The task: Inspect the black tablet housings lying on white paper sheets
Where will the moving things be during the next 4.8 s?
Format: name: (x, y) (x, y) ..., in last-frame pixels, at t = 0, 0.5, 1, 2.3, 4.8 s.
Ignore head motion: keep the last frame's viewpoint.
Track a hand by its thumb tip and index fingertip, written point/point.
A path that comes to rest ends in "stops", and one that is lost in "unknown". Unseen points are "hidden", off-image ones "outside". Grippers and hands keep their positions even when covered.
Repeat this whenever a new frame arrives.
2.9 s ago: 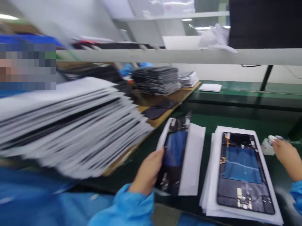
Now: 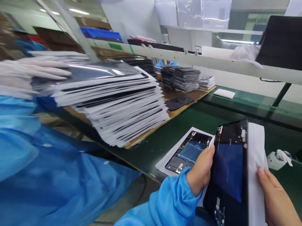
black tablet housing on white sheet: (229, 175) (227, 179) (226, 183) (193, 156) (193, 154)
black tablet housing on white sheet: hidden (257, 162) (257, 162) (243, 176) (233, 172)

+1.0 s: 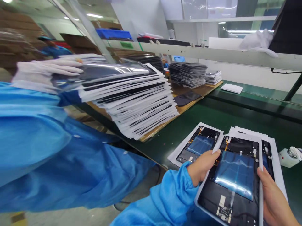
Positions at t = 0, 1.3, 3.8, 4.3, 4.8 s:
black tablet housing on white sheet: (234, 178) (202, 150) stops
black tablet housing on white sheet: (267, 160) (252, 172) (242, 167) (198, 151) (228, 178)
left hand: (221, 152)/(223, 159) (199, 142)/(197, 144) (229, 146)/(232, 151) unknown
right hand: (255, 167)/(254, 163) (272, 170)/(274, 170) (280, 165)/(265, 165) (273, 181)/(262, 187) (255, 175)/(244, 176)

